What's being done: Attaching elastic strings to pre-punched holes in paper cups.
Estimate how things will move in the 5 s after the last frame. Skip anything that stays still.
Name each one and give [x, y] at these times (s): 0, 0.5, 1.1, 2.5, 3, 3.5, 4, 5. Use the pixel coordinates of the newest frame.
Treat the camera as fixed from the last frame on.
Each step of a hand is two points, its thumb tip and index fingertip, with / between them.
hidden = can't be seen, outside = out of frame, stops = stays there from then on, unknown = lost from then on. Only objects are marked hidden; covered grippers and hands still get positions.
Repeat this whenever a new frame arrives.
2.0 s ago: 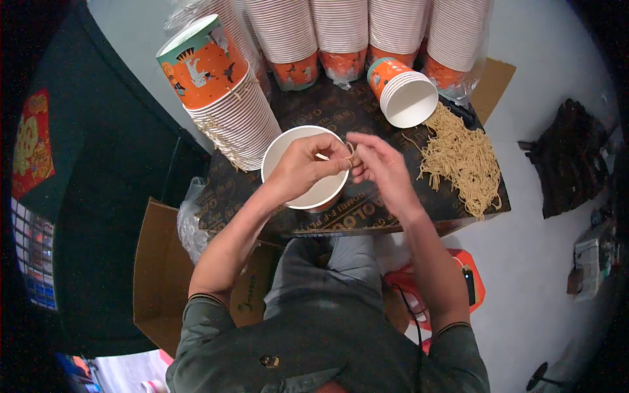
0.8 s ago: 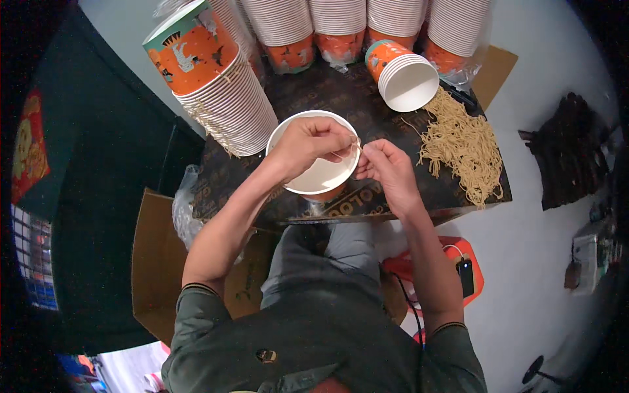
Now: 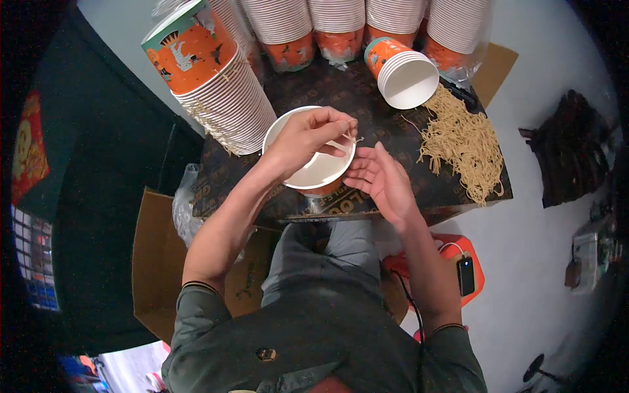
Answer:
tan elastic string: [348, 140] [351, 142] [354, 140] [360, 137] [361, 154] [359, 164] stops
left hand: [344, 121]/[350, 128] [353, 151]/[347, 140] [346, 139]/[342, 141] [356, 136]/[352, 134] [357, 145]/[358, 131] [357, 147]/[361, 128] [356, 143]/[359, 124] [347, 149]/[347, 143]
right hand: [379, 144]/[357, 153] [367, 135]/[348, 141] [364, 134]/[355, 142] [364, 148]/[366, 144] [362, 152]/[366, 147] [365, 147]/[368, 140] [362, 148]/[366, 138] [360, 146]/[353, 148]

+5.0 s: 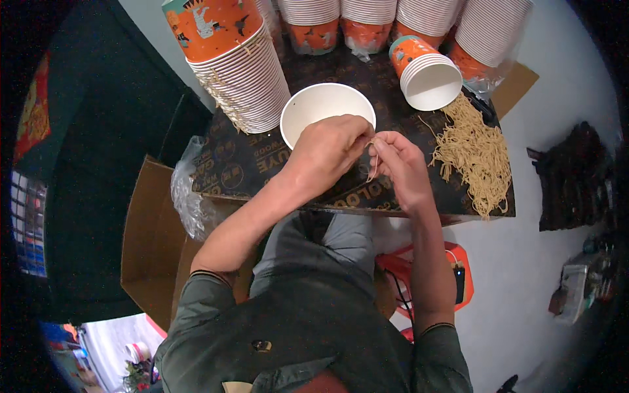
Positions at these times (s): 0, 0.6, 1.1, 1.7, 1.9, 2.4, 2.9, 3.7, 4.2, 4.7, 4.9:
orange paper cup with white interior: [327, 129] [331, 124] [334, 121] [358, 118] [372, 126] [357, 136] [333, 120] [336, 116] [326, 120] stops
tan elastic string: [374, 163] [375, 164] [377, 153] [408, 123] [404, 121] [394, 117] [394, 139] [380, 113] [370, 101] [397, 109] [388, 98]
left hand: [365, 142]/[365, 136] [363, 139]/[361, 134] [365, 142]/[361, 120] [371, 155]/[373, 149] [371, 161]/[368, 159] [319, 156]/[320, 150] [304, 132]/[297, 130] [378, 155]/[384, 126] [349, 154]/[349, 133] [393, 116]/[397, 115] [387, 110]/[382, 93]
right hand: [377, 141]/[369, 142] [377, 143]/[370, 139] [389, 146]/[386, 134] [423, 96]/[418, 87] [442, 73]/[436, 67] [468, 84]/[455, 79] [481, 148]/[483, 155] [473, 65]/[463, 64] [442, 74]/[430, 76] [414, 87]/[404, 87] [413, 85]/[406, 88]

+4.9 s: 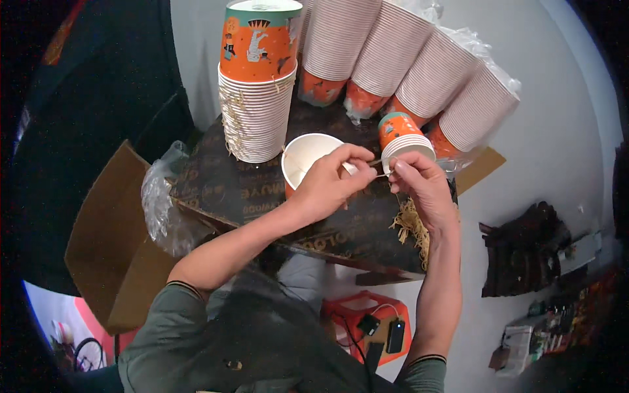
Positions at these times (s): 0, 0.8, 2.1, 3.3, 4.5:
orange paper cup with white interior: [316, 169] [316, 184] [311, 178] [308, 179] [300, 175]
tan elastic string: [375, 167] [348, 156] [311, 157] [315, 158] [307, 156]
left hand: [372, 177]/[370, 161] [338, 152]/[347, 115] [345, 205]/[345, 198] [325, 219]/[331, 210] [308, 198]/[311, 180]
right hand: [399, 162]/[392, 163] [364, 165]/[358, 164] [364, 199]/[370, 181] [337, 221]/[337, 214] [326, 204]/[333, 202]

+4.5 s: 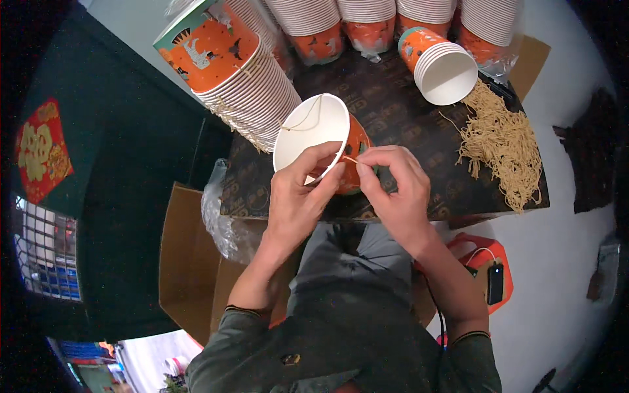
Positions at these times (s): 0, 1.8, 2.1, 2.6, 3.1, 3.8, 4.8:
orange paper cup with white interior: [320, 145] [333, 154] [327, 156] [323, 156] [328, 153] [339, 158] [348, 157]
tan elastic string: [316, 123] [335, 124] [329, 124] [368, 145] [375, 160] [385, 159] [393, 135]
left hand: [339, 167]/[336, 146] [364, 178]/[364, 170] [363, 171]/[358, 171] [357, 164]/[355, 167] [367, 160]/[365, 163] [375, 164]/[379, 159] [382, 156]/[390, 150]
right hand: [362, 167]/[368, 161] [386, 180]/[391, 172] [385, 181]/[389, 173] [404, 166]/[400, 155] [382, 166]/[380, 154] [396, 171]/[395, 157] [413, 135]/[405, 124]

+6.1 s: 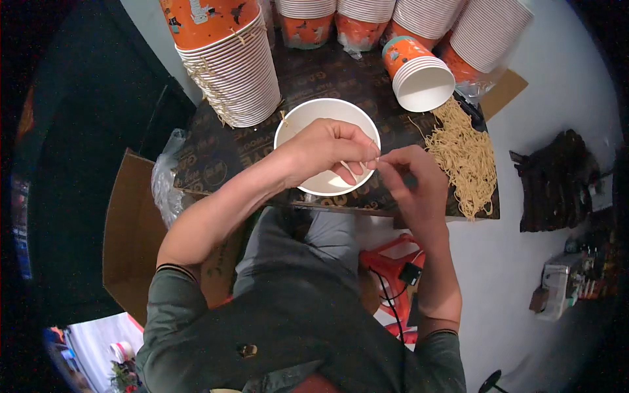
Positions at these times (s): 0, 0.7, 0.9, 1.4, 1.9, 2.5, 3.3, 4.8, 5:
tan elastic string: [362, 163] [360, 164] [377, 158] [377, 153] [374, 149] [377, 153] [377, 144] [371, 144] [376, 149]
left hand: [371, 153]/[372, 157] [370, 160]/[374, 155] [372, 159]/[375, 156] [372, 155]/[375, 146] [373, 154]/[372, 149] [376, 157]/[379, 152] [373, 149]/[372, 148] [362, 125]/[360, 135] [376, 130]/[374, 134]
right hand: [381, 165]/[386, 160] [382, 171]/[385, 165] [382, 161]/[385, 157] [380, 163]/[379, 163] [383, 154]/[375, 150] [380, 156]/[371, 155] [383, 150]/[376, 151] [394, 159]/[388, 157] [394, 158]/[389, 158]

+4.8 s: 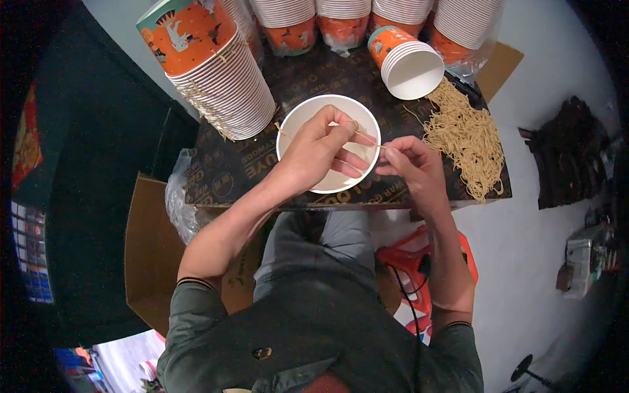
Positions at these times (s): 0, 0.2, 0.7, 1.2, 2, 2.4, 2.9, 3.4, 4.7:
orange paper cup with white interior: [328, 144] [325, 141] [323, 145] [320, 144] [322, 137] [325, 133] [335, 131] [332, 132] [330, 133]
tan elastic string: [364, 138] [369, 142] [376, 148] [375, 146] [368, 143] [369, 139] [372, 153] [370, 150] [312, 119]
left hand: [350, 120]/[351, 130] [364, 123]/[364, 127] [392, 132]/[390, 136] [365, 161]/[360, 150] [358, 150]/[353, 153] [360, 148]/[354, 150] [365, 159]/[361, 156] [361, 158]/[358, 158] [359, 162]/[357, 152]
right hand: [389, 150]/[383, 149] [388, 148]/[384, 149] [382, 157]/[385, 154] [376, 159]/[379, 156] [373, 164]/[369, 159] [378, 160]/[382, 154] [379, 160]/[383, 153] [379, 160]/[386, 147] [375, 159]/[378, 152]

